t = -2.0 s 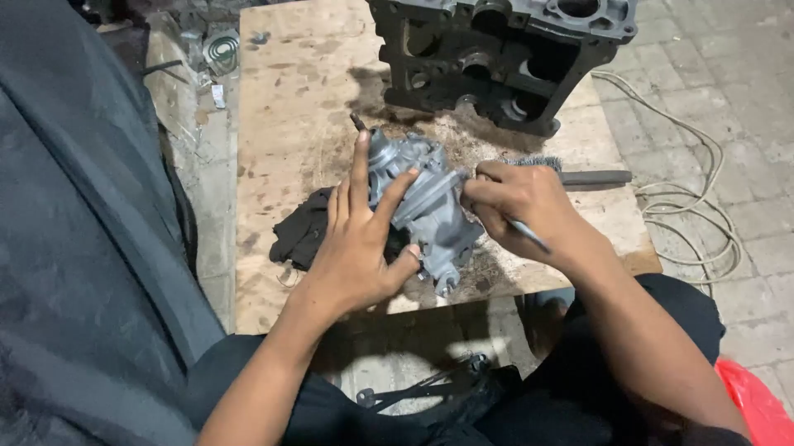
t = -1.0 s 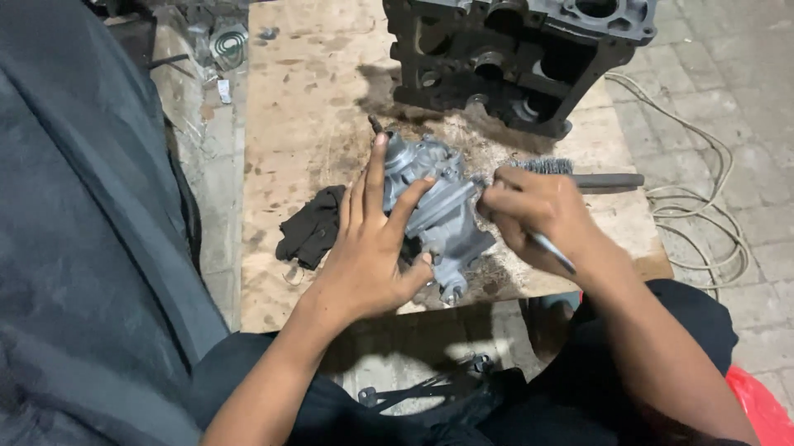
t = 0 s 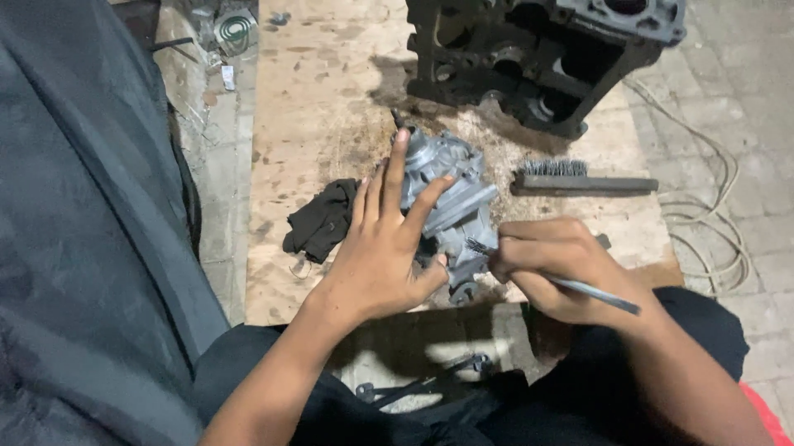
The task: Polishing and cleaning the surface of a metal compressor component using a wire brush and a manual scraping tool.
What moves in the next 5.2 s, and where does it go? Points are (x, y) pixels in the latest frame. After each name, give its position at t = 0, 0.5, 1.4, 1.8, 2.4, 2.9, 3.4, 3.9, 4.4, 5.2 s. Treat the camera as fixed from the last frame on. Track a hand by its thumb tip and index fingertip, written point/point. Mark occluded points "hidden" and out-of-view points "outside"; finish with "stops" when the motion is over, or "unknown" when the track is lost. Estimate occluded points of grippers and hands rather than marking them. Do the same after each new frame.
small thin-handled wire brush: (556, 280) (516, 323) (525, 325) (511, 335) (536, 262) (563, 250) (553, 247) (534, 265) (524, 282) (505, 300)
right hand: (511, 275)/(509, 282) (465, 294)/(475, 289) (478, 297)/(479, 294) (486, 327)/(485, 327) (494, 273)/(476, 245) (516, 262)/(511, 267) (548, 243)/(526, 264) (523, 265)/(512, 284) (519, 284)/(514, 294) (495, 295)/(491, 295)

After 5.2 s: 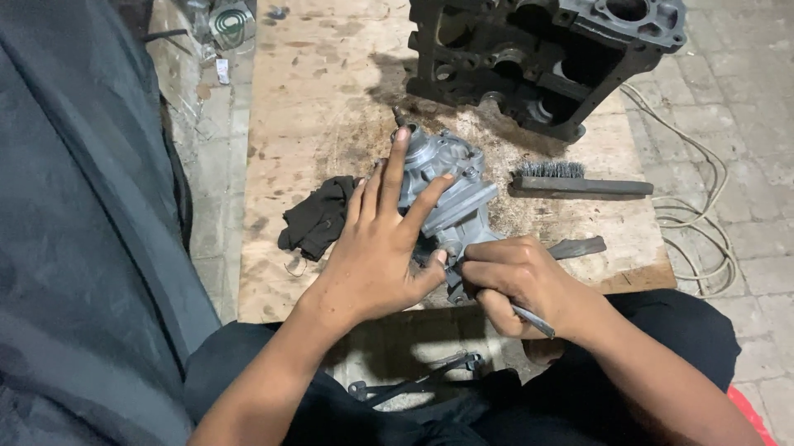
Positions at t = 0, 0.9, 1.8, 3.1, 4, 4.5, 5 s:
grey metal compressor: (452, 202) (441, 190) (445, 186) (443, 186) (443, 192) (433, 199) (440, 203)
small thin-handled wire brush: (502, 301) (508, 292) (530, 284) (558, 221) (594, 222) (606, 208) (546, 220)
right hand: (493, 296)/(489, 296) (484, 283)/(491, 292) (509, 263)/(501, 263) (546, 209)/(532, 207) (555, 199)/(551, 214) (564, 185)/(567, 211) (512, 213)/(513, 226)

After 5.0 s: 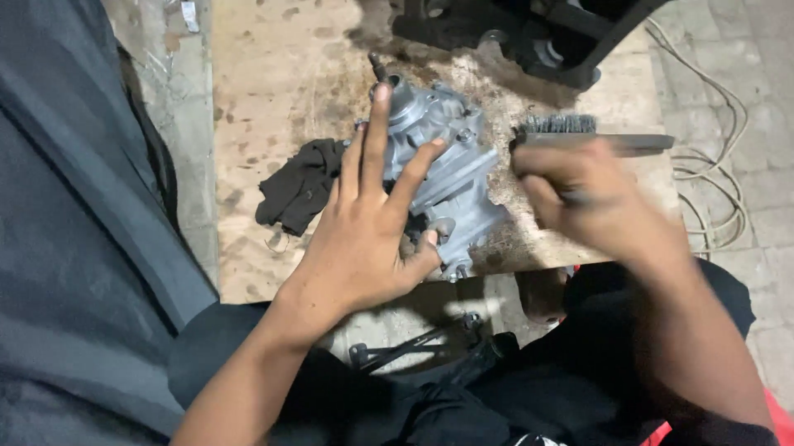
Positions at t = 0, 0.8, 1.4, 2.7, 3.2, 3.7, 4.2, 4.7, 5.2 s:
grey metal compressor: (440, 176) (444, 186) (447, 188) (429, 173) (429, 162) stops
small thin-handled wire brush: (564, 192) (587, 198) (580, 249) (519, 275) (548, 236) (561, 226) (564, 250) (543, 265) (529, 296)
left hand: (428, 235)/(438, 134) (432, 244)/(444, 144) (447, 251)/(447, 141) (430, 224)/(404, 118) (430, 200)/(384, 102) (438, 233)/(378, 102) stops
right hand: (524, 185)/(525, 200) (545, 167)/(546, 161) (573, 245)/(534, 247) (520, 282)/(505, 282) (560, 253)/(544, 243) (571, 226)/(541, 205) (526, 235)/(555, 256) (501, 241)/(510, 262) (474, 257)/(488, 249)

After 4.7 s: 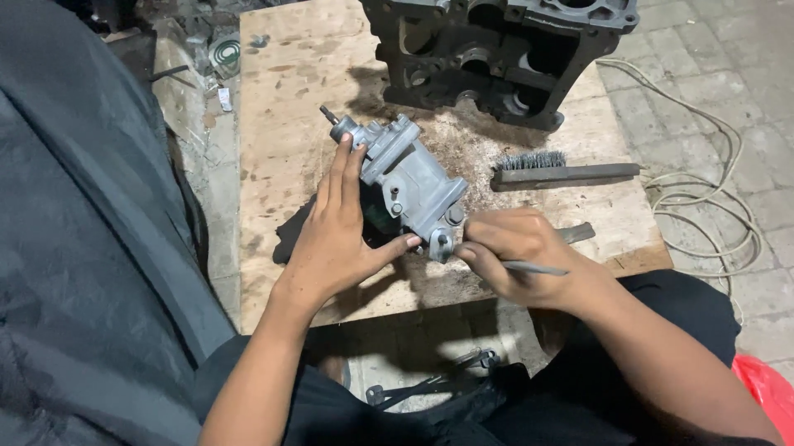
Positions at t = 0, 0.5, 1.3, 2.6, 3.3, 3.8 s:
small thin-handled wire brush: (509, 264) (498, 291) (481, 218) (481, 232) (486, 238) (486, 238)
right hand: (463, 243)/(473, 260) (442, 258)/(452, 250) (493, 226)/(508, 227) (474, 233)/(434, 181) (475, 192)/(466, 156) (468, 207)/(445, 184)

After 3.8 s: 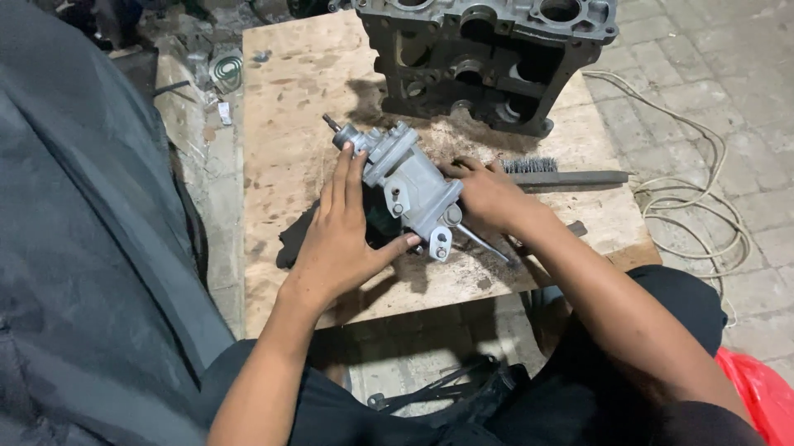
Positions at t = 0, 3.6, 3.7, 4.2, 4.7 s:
large wooden wire brush: (558, 178) (558, 178) (558, 178) (548, 177) (553, 196)
left hand: (417, 238)/(359, 151) (338, 207)/(332, 179) (341, 209)/(334, 179) (380, 216)/(340, 158) (404, 252)/(348, 161)
right hand: (463, 212)/(442, 190) (513, 278)/(533, 281) (517, 234)/(517, 228) (554, 207)/(561, 188) (583, 187)/(572, 172)

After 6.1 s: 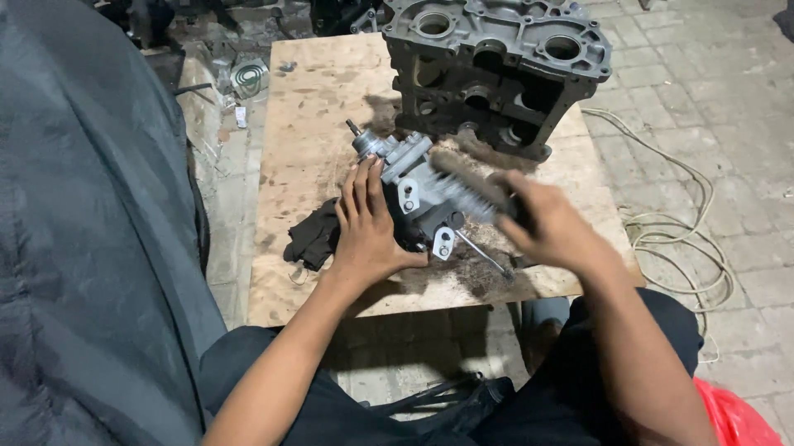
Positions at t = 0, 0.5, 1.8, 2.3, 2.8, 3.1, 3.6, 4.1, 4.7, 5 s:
grey metal compressor: (412, 192) (411, 194) (404, 192) (407, 192) (392, 181) (395, 178) (390, 182) (394, 190) stops
large wooden wire brush: (490, 198) (470, 235) (493, 247) (529, 239) (491, 185) (502, 168) (508, 185) (505, 170) (498, 167) (495, 167)
left hand: (429, 253)/(380, 159) (426, 254)/(382, 162) (432, 248)/(383, 169) (431, 248)/(383, 165) (423, 225)/(344, 154) (426, 233)/(346, 152) (371, 204)/(346, 166) (373, 202)/(352, 189) (376, 190)/(354, 159) (385, 195)/(379, 167)
right hand: (497, 223)/(497, 176) (481, 206)/(484, 245) (505, 234)/(507, 256) (541, 221)/(543, 250) (504, 159)/(518, 192) (524, 141)/(524, 178) (526, 160)/(515, 191) (505, 180)/(514, 201) (496, 182)/(505, 191) (497, 182)/(503, 183)

